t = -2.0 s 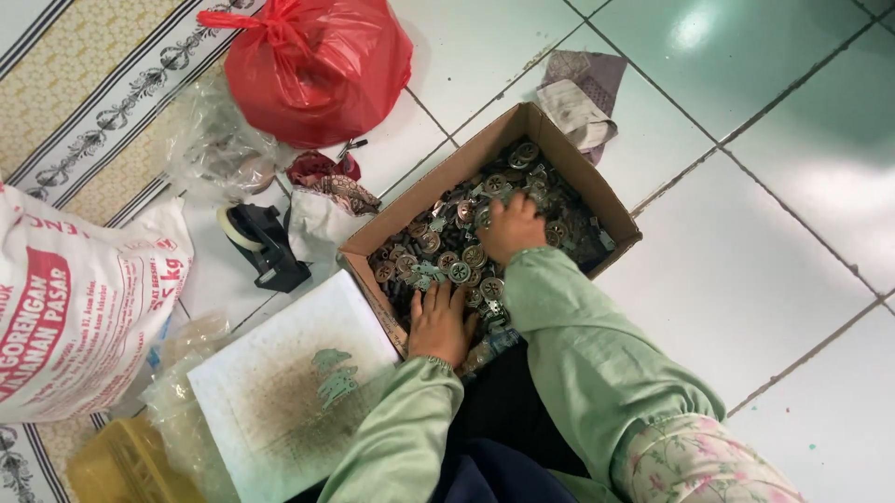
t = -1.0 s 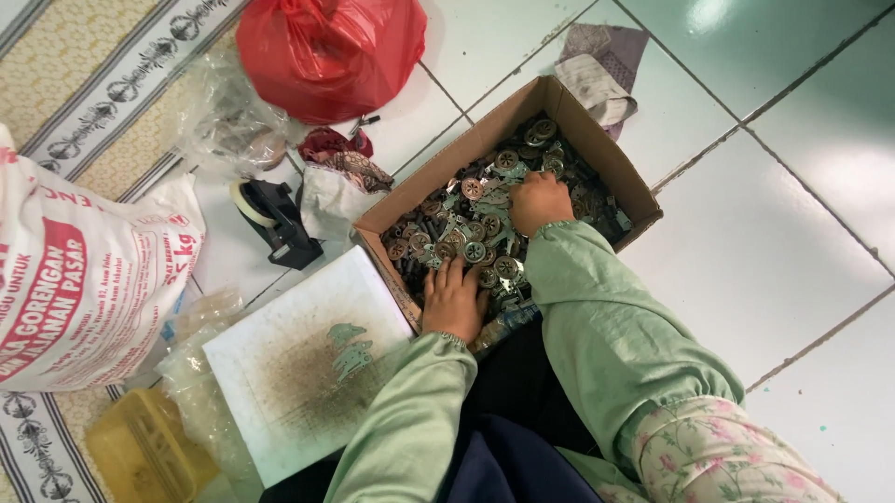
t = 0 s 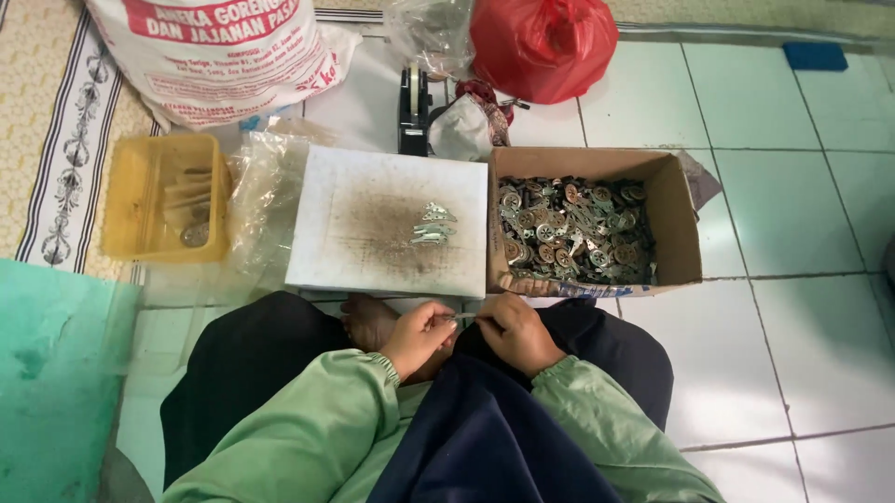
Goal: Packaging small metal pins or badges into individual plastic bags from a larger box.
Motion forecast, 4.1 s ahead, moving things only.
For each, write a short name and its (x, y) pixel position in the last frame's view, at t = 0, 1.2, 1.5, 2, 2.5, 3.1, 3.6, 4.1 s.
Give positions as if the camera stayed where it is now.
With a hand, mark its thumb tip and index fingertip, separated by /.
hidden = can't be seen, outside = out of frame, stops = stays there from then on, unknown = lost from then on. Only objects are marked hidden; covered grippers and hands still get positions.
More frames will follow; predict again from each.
flat silver metal badge: (463, 317) (440, 287) (416, 260) (419, 260) (421, 256) (442, 250) stops
left hand: (453, 325)/(451, 316) (430, 293)/(433, 284) (413, 279)/(413, 256) (421, 286)/(417, 267) (424, 294)/(425, 268) (541, 285)/(544, 263) (552, 274)/(550, 246) (552, 270)/(552, 251)
right hand: (480, 316)/(477, 312) (461, 289)/(459, 286) (439, 267)/(435, 266) (436, 268)/(432, 267) (436, 270)/(432, 258) (549, 264)/(542, 248) (600, 248)/(601, 240) (590, 249)/(591, 246)

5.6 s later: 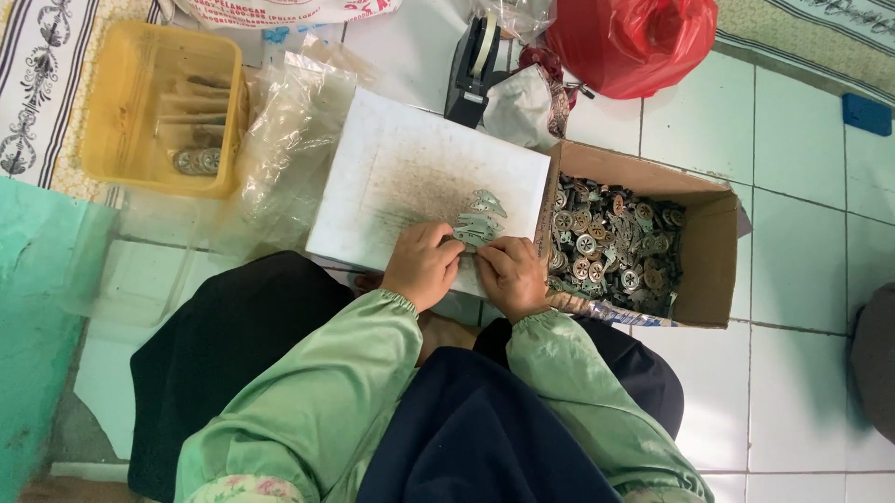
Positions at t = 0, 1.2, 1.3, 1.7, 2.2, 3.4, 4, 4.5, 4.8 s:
flat silver metal badge: (470, 249) (477, 240) (479, 239) (501, 240) (494, 244) (494, 244) hidden hidden hidden
flat silver metal badge: hidden hidden hidden hidden (642, 250) (599, 246) (484, 240) stops
left hand: (459, 256)/(460, 248) (462, 259)/(463, 242) (461, 260)/(462, 240) (499, 270)/(505, 249) (596, 272)/(603, 252) (546, 303)/(551, 290) (467, 268)/(474, 240) (469, 272)/(471, 254) (477, 283)/(479, 258)
right hand: (481, 256)/(478, 251) (485, 252)/(489, 247) (486, 254)/(490, 247) (510, 258)/(512, 252) (646, 252)/(648, 249) (603, 253)/(604, 244) (496, 252)/(495, 245) (490, 259)/(489, 257) (499, 255)/(494, 253)

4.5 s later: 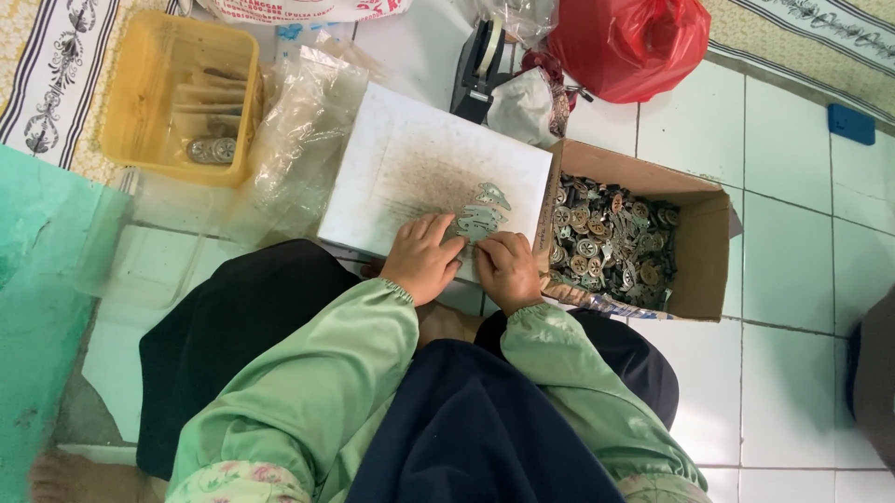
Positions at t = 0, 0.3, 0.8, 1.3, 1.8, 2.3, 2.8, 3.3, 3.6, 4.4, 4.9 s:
flat silver metal badge: hidden hidden hidden hidden hidden (600, 253) (472, 299) (473, 281) (462, 246) (466, 229) (460, 227)
left hand: (458, 259)/(461, 242) (467, 270)/(468, 246) (546, 285)/(558, 261) (574, 275)/(569, 261) (575, 271)/(569, 258) (580, 275)/(597, 255) (459, 298)/(466, 292) (460, 275)/(462, 271) (437, 242)/(442, 234) stops
right hand: (479, 247)/(478, 244) (488, 241)/(483, 239) (619, 241)/(617, 231) (644, 261)/(647, 258) (630, 254)/(631, 255) (609, 264)/(612, 253) (481, 310)/(480, 306) (480, 290)/(481, 281) (481, 253)/(483, 248) (485, 238)/(487, 234) (476, 231)/(478, 224)

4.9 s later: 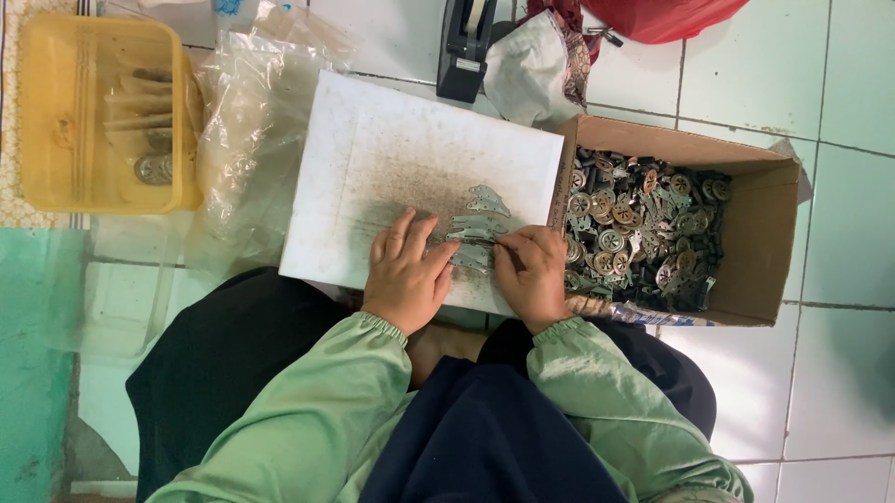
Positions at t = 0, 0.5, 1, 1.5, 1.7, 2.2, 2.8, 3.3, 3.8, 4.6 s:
flat silver metal badge: hidden hidden hidden hidden hidden (679, 239) (674, 236) (553, 256) (495, 192) hidden
left hand: (448, 264)/(454, 244) (448, 263)/(454, 240) (577, 297)/(590, 268) (617, 280)/(611, 262) (620, 281)/(610, 266) (621, 276)/(617, 265) (632, 299)/(635, 282) (469, 283)/(476, 264) (476, 239)/(474, 194) (460, 248)/(454, 212)
right hand: (496, 244)/(498, 236) (499, 241)/(499, 231) (606, 267)/(608, 243) (703, 261)/(707, 258) (690, 260)/(685, 259) (683, 249)/(682, 238) (670, 247)/(673, 240) (569, 271)/(571, 263) (507, 201)/(506, 190) (466, 216)/(463, 213)

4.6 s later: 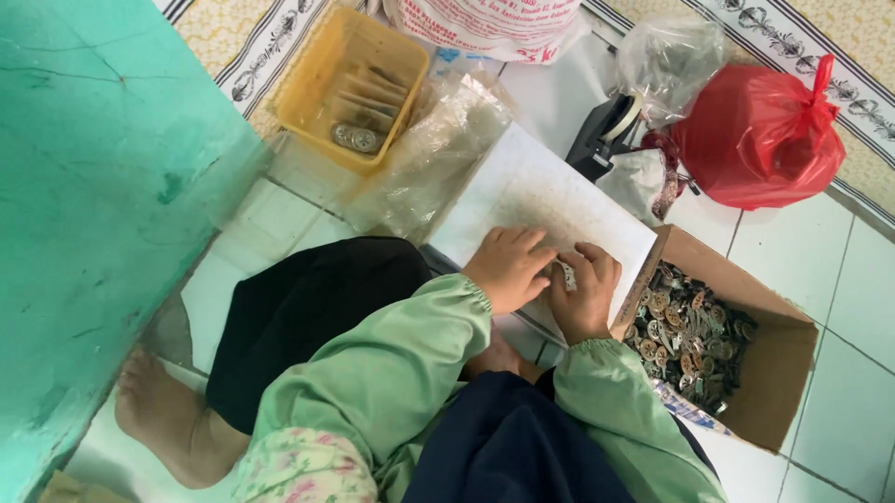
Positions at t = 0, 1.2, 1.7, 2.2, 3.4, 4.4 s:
small clear plastic bag: hidden (444, 153) (452, 201) (512, 286) (562, 343) (554, 310)
left hand: (548, 281)/(550, 254) (447, 201)/(442, 186) (461, 191)/(435, 187) (493, 243)/(481, 246) (566, 367)/(561, 316) (563, 377)/(565, 357)
right hand: (556, 261)/(560, 256) (459, 140)/(464, 137) (487, 292)/(491, 300) (515, 385)/(522, 394) (593, 375)/(614, 380) (581, 379)/(596, 375)

